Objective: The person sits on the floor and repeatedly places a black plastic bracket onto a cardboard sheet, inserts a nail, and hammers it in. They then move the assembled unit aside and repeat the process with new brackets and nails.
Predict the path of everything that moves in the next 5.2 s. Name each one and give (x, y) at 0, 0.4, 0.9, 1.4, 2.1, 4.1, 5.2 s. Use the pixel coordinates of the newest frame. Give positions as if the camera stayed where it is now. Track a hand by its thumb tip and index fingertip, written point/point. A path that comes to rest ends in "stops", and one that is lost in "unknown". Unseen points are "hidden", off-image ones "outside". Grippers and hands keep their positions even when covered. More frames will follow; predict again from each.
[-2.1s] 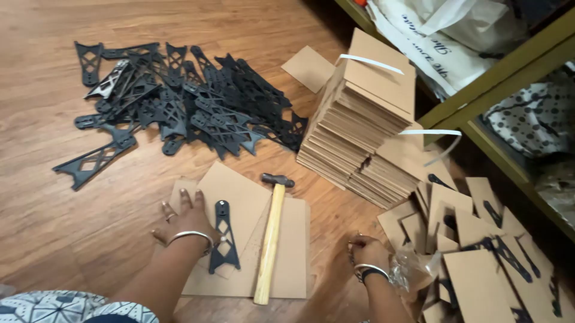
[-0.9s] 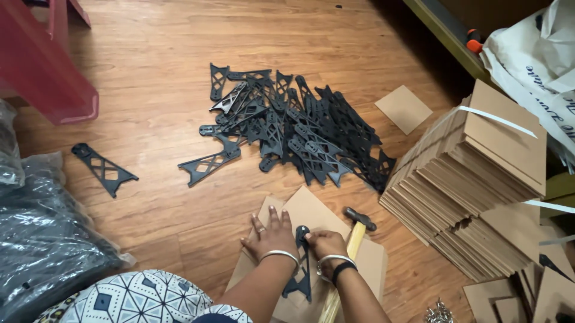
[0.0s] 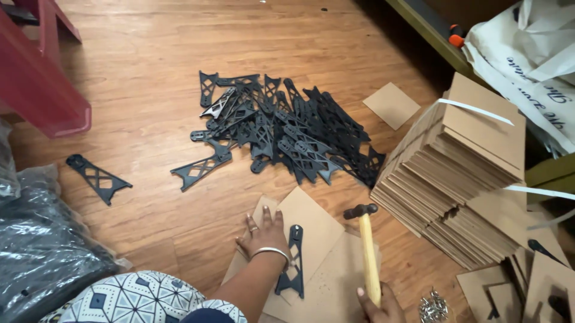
wooden-handled hammer: (368, 254) (353, 254) (353, 254) (353, 254) (353, 254) (326, 252) (364, 265)
left hand: (284, 255)/(277, 208) (288, 260)/(277, 209) (284, 244)/(276, 211) (286, 244)/(276, 211) (282, 241)/(276, 210) (287, 265)/(273, 209) (321, 286)/(303, 236)
right hand: (357, 289)/(364, 287) (311, 237)/(320, 241) (304, 235)/(307, 231) (299, 236)/(305, 232) (297, 237)/(298, 238) (348, 303)/(351, 298) (325, 296)/(357, 291)

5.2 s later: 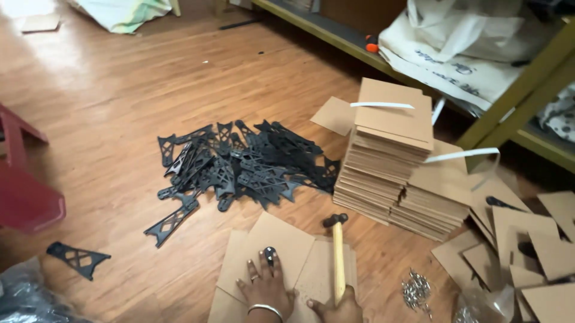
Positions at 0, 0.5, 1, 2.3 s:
wooden-handled hammer: (339, 262) (333, 257) (322, 264) (337, 249)
black plastic bracket: (270, 269) (271, 267) (257, 277) hidden
brown cardboard sheet: (270, 258) (273, 256) (260, 266) (275, 265)
left hand: (298, 293)/(273, 252) (289, 290)/(269, 264) (278, 264)/(268, 253) (282, 293)/(248, 245)
right hand: (311, 303)/(342, 290) (306, 295)/(335, 279) (302, 283)/(325, 266) (336, 300)/(342, 294)

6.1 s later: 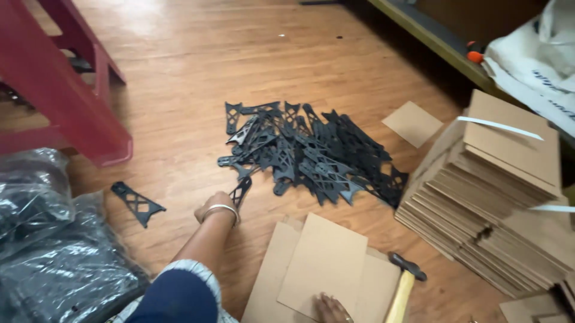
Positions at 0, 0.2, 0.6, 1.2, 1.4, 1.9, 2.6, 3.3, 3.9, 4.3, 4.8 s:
black plastic bracket: (235, 197) (298, 236) (373, 307) (338, 291) (333, 290) stops
left hand: (245, 214)/(234, 203) (292, 254)/(285, 249) (334, 303)/(295, 266) (310, 307)/(288, 253) (315, 296)/(288, 251) (321, 290)/(290, 249) (324, 294)/(313, 252) (324, 296)/(316, 253) (328, 280)/(311, 241) (327, 282)/(305, 238) (329, 283)/(302, 237)
right hand: (312, 315)/(322, 298) (339, 299)/(336, 294) (365, 307)/(374, 297) (340, 293)/(345, 286) (336, 294)/(342, 290) (333, 291)/(339, 294) (337, 302)/(341, 302) (337, 302)/(340, 302) (341, 304)/(342, 302) (425, 292)/(426, 290) outside

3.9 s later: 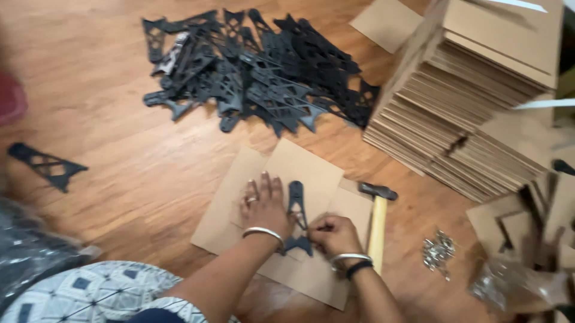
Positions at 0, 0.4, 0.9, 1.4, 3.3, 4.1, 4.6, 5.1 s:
wooden-handled hammer: (377, 235) (377, 235) (377, 235) (377, 235) hidden (314, 216) (340, 230) (340, 230)
small metal nail: hidden hidden hidden (314, 195) (300, 188) stops
right hand: (310, 234)/(311, 232) (393, 214)/(394, 211) (425, 242)/(435, 243) (320, 194)/(322, 197) unknown

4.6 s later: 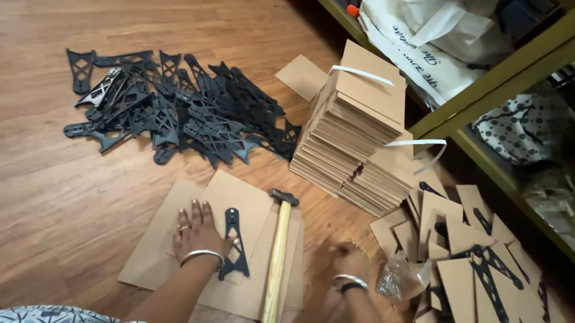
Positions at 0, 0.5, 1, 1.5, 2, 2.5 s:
small metal nail: hidden hidden (245, 219) (241, 218) (234, 218) (232, 220)
right hand: (330, 249)/(333, 247) (345, 246)/(347, 245) (250, 217)/(248, 217) (246, 216)/(248, 215) (238, 217)/(242, 215) (236, 224)/(239, 218)

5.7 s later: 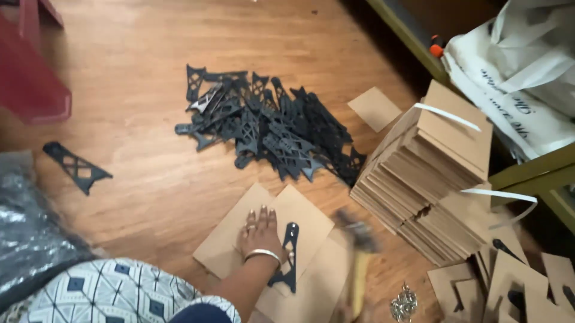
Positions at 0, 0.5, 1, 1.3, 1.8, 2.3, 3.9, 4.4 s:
wooden-handled hammer: hidden (352, 266) (344, 266) (348, 250) (334, 229) (325, 244) (356, 264) (356, 264)
black plastic bracket: (287, 258) (298, 250) hidden hidden hidden hidden hidden hidden
brown cardboard sheet: (288, 235) (292, 235) (292, 227) (282, 236) (276, 232) (277, 232) hidden hidden
brown cardboard sheet: hidden hidden hidden hidden hidden hidden (473, 206) (463, 236)
left hand: (290, 252)/(272, 208) (315, 276)/(301, 228) (274, 234)/(275, 214) (276, 250)/(258, 206) (275, 262)/(260, 208) (275, 263)/(259, 208) (250, 224)/(252, 226) (271, 257)/(267, 242)

